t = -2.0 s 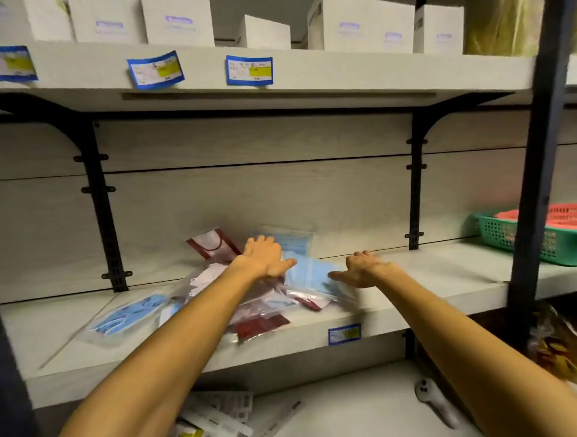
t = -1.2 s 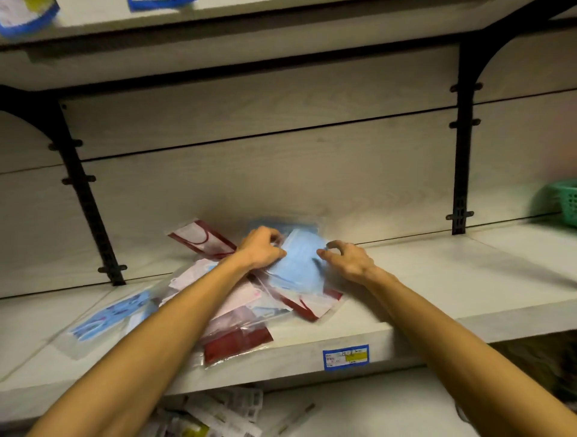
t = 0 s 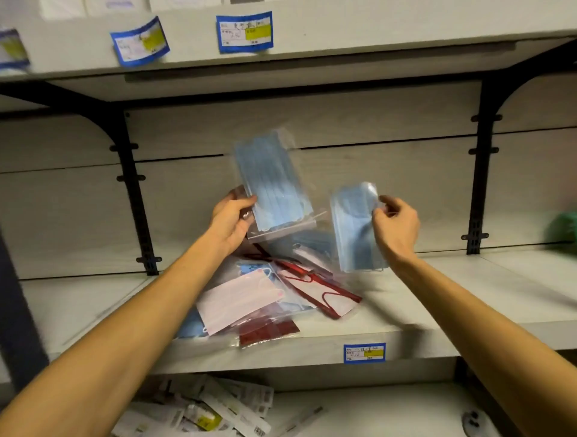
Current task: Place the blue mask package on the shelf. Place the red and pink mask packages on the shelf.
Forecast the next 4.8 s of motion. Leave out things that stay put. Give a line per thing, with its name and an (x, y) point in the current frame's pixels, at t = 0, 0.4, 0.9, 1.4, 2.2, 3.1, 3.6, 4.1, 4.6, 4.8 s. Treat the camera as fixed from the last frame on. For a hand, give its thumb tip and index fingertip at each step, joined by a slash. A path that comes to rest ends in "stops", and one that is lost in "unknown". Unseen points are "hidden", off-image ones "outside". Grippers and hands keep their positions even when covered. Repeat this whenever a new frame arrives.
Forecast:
plain blue mask package: (272, 183) (199, 185) outside outside outside outside outside stops
plain blue mask package: (357, 228) (305, 215) outside outside outside outside stops
left hand: (259, 203)/(254, 189) (181, 202)/(184, 188) outside outside outside outside outside outside (119, 327)/(139, 299) (188, 275)/(189, 238)
right hand: (380, 212)/(379, 199) (337, 197)/(339, 184) outside outside outside outside outside outside (180, 360)/(213, 320) (249, 307)/(266, 267)

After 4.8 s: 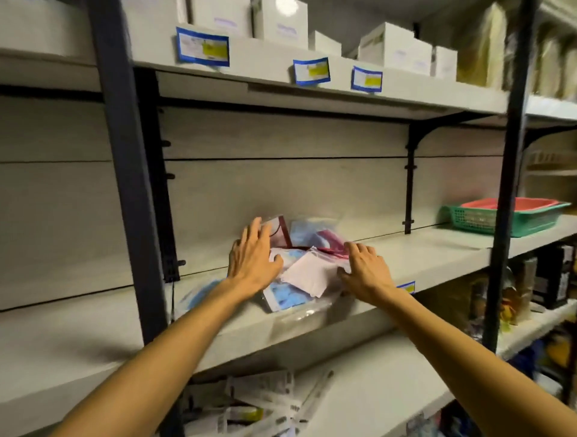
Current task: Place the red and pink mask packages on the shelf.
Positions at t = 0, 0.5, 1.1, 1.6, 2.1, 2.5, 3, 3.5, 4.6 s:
red mask package: (277, 232) (277, 232) (287, 213) (290, 214) (241, 268) outside outside outside outside
pink patterned mask package: (332, 241) (332, 239) (337, 211) (340, 198) (305, 238) (64, 364) outside outside outside
left hand: (276, 257)/(268, 226) (265, 231)/(264, 225) (271, 211)/(279, 201) (276, 221)/(279, 212) (218, 284)/(230, 243) outside outside outside outside
right hand: (339, 271)/(342, 241) (332, 235)/(347, 231) (355, 203)/(348, 201) (365, 194)/(361, 193) (338, 234)/(331, 234) (126, 318)/(118, 322) outside outside outside

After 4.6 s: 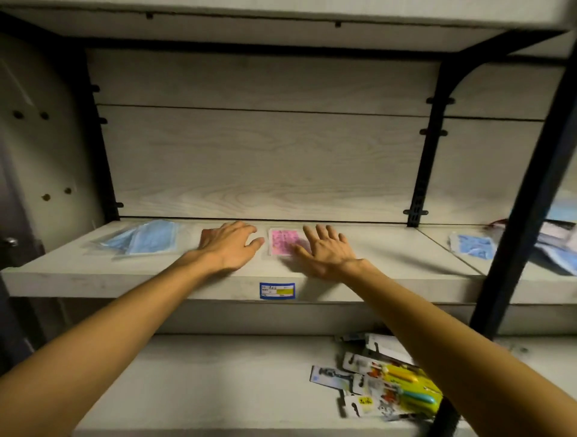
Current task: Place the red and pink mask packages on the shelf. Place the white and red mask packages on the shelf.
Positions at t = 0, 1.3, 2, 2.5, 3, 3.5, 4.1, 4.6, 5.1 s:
pink patterned mask package: outside outside outside (570, 205) outside (548, 251) (348, 271) (304, 237) (305, 247)
red mask package: hidden outside outside outside outside outside (373, 247) (327, 195) (293, 189)
left hand: (262, 237)/(255, 226) outside outside (576, 188)/(576, 195) outside (569, 271)/(541, 257) (356, 277)/(336, 264) (297, 253)/(287, 222) (238, 236)/(223, 228)
right hand: (292, 245)/(306, 225) outside outside outside outside outside (433, 274)/(419, 272) (359, 229)/(349, 221) (320, 221)/(313, 217)

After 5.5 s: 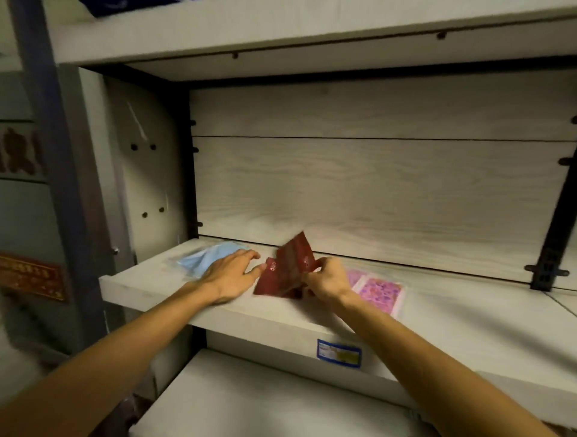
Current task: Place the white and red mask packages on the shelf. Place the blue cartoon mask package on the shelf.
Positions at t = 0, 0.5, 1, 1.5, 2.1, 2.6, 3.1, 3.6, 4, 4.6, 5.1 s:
red mask package: (294, 261) (281, 272) (269, 265) stops
red mask package: outside outside outside outside outside outside outside outside outside outside (535, 318)
white-backed blue cartoon mask package: outside outside outside outside outside outside outside outside outside outside (417, 393)
left hand: (266, 262)/(260, 252) (268, 275)/(258, 272) (392, 322)/(376, 299) outside outside outside outside outside outside outside (387, 359)/(373, 336)
right hand: (302, 276)/(303, 276) (286, 272)/(311, 252) (461, 364)/(466, 302) outside outside outside outside outside outside outside outside

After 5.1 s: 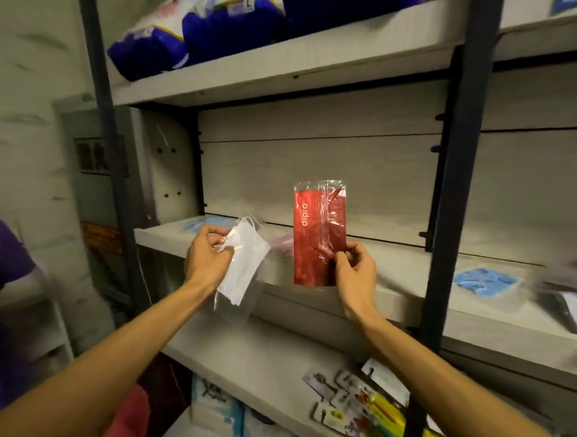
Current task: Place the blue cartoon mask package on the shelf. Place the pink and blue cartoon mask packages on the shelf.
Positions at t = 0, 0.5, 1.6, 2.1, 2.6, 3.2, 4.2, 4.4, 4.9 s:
red mask package: (320, 234) (274, 221) (237, 232) stops
white-backed blue cartoon mask package: (241, 261) (209, 214) (233, 208) (308, 214) (358, 260) stops
left hand: (235, 248)/(226, 235) (196, 209)/(192, 196) (216, 202)/(221, 198) (282, 212)/(286, 188) (332, 246)/(337, 234) (332, 270)/(335, 255) outside/(576, 275) outside outside
right hand: (339, 253)/(332, 247) (281, 221)/(279, 222) (254, 206)/(258, 213) (324, 214)/(322, 212) (375, 258)/(395, 251) (364, 305)/(378, 277) outside outside outside

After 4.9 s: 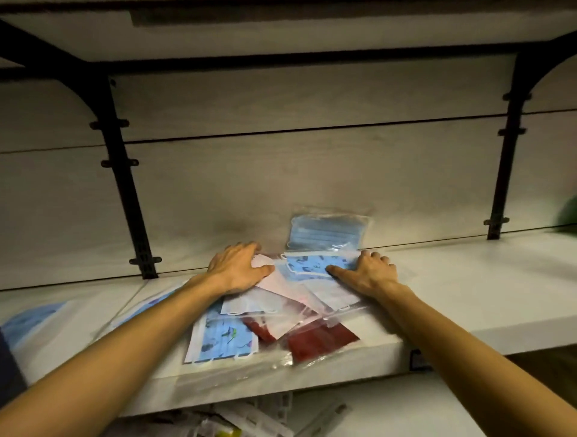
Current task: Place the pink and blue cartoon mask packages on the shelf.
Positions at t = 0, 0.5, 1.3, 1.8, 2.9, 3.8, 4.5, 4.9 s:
blue cartoon mask package: hidden (305, 268) (257, 262) (216, 259) outside outside (12, 331) outside
blue cartoon mask packages: (317, 264) (350, 258) (340, 250) (354, 224) outside outside (22, 326) outside
left hand: (272, 265)/(260, 247) (300, 267)/(289, 248) (231, 256)/(234, 264) (191, 285)/(184, 266) outside outside (2, 325)/(14, 281) outside/(1, 294)
right hand: (329, 264)/(362, 258) (371, 259)/(384, 259) (358, 250)/(363, 250) (378, 234)/(383, 223) outside outside (31, 331)/(71, 311) outside/(30, 308)

